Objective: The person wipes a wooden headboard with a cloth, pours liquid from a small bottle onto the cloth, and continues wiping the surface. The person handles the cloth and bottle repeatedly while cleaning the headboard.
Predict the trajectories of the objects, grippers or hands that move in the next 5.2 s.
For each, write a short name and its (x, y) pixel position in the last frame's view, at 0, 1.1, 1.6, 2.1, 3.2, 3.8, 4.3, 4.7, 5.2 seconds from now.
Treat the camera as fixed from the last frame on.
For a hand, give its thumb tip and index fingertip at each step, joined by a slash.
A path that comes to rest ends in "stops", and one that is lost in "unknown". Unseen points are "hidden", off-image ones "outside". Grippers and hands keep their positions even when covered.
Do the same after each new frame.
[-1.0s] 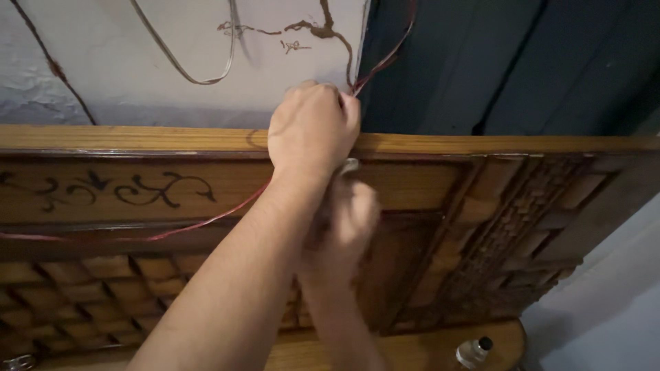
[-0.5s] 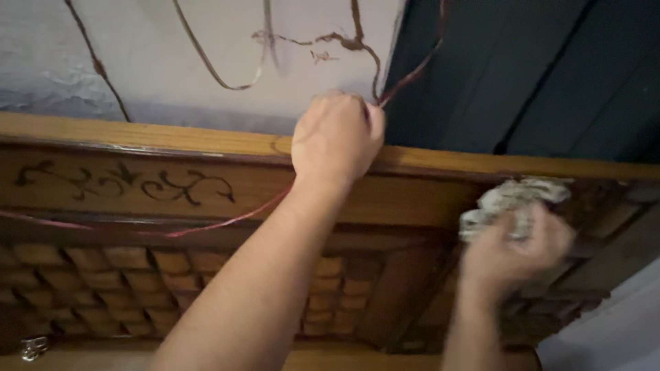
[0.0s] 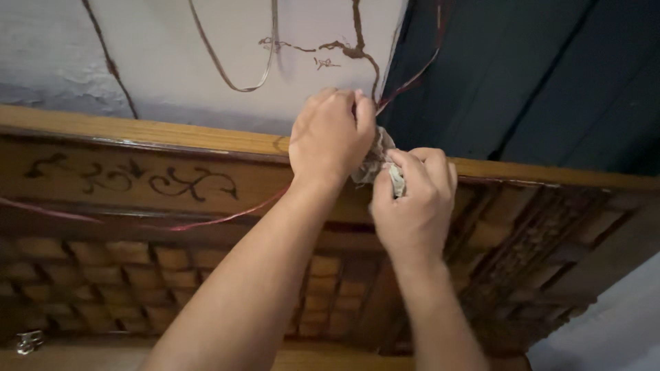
crumpled off-white cloth: (379, 163) (289, 163) (454, 168) (432, 177) (493, 181) (446, 200) (529, 197) (520, 199) (374, 193)
red and white wire: (285, 191) (306, 125) (309, 117) (310, 118) (316, 110) stops
left hand: (361, 93)/(356, 109) (287, 88)/(275, 102) (288, 85)/(279, 101) (287, 85)/(277, 103) (314, 119)/(297, 129) (314, 120)/(296, 131) (313, 117)/(297, 128) (310, 115)/(292, 129) (307, 112)/(289, 130)
right hand: (386, 172)/(391, 155) (285, 162)/(292, 151) (463, 167)/(470, 162) (442, 164)/(434, 161) (521, 146)/(509, 146) (454, 175)/(467, 177) (546, 173)/(551, 186) (528, 173)/(537, 176) (376, 161)/(383, 166)

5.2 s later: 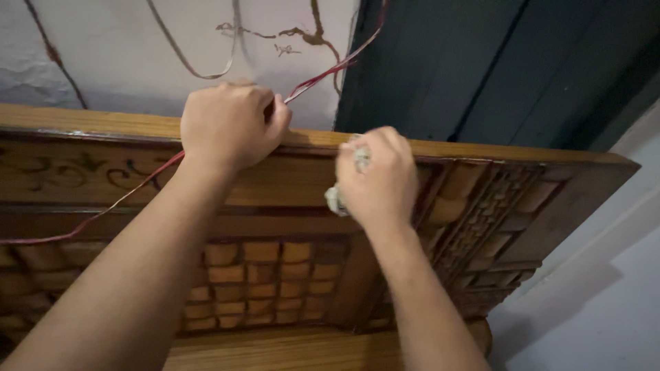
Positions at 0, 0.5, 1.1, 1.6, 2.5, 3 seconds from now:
crumpled off-white cloth: (346, 177) (435, 175) (296, 157) (438, 163) (360, 155) (338, 151)
left hand: (278, 99)/(260, 117) (276, 93)/(262, 112) (273, 91)/(261, 104) (276, 93)/(262, 114) (276, 93)/(264, 108) (263, 87)/(254, 110)
right hand: (347, 147)/(354, 152) (440, 138)/(445, 146) (290, 118)/(299, 113) (432, 132)/(448, 121) (349, 124)/(360, 124) (327, 115)/(341, 116)

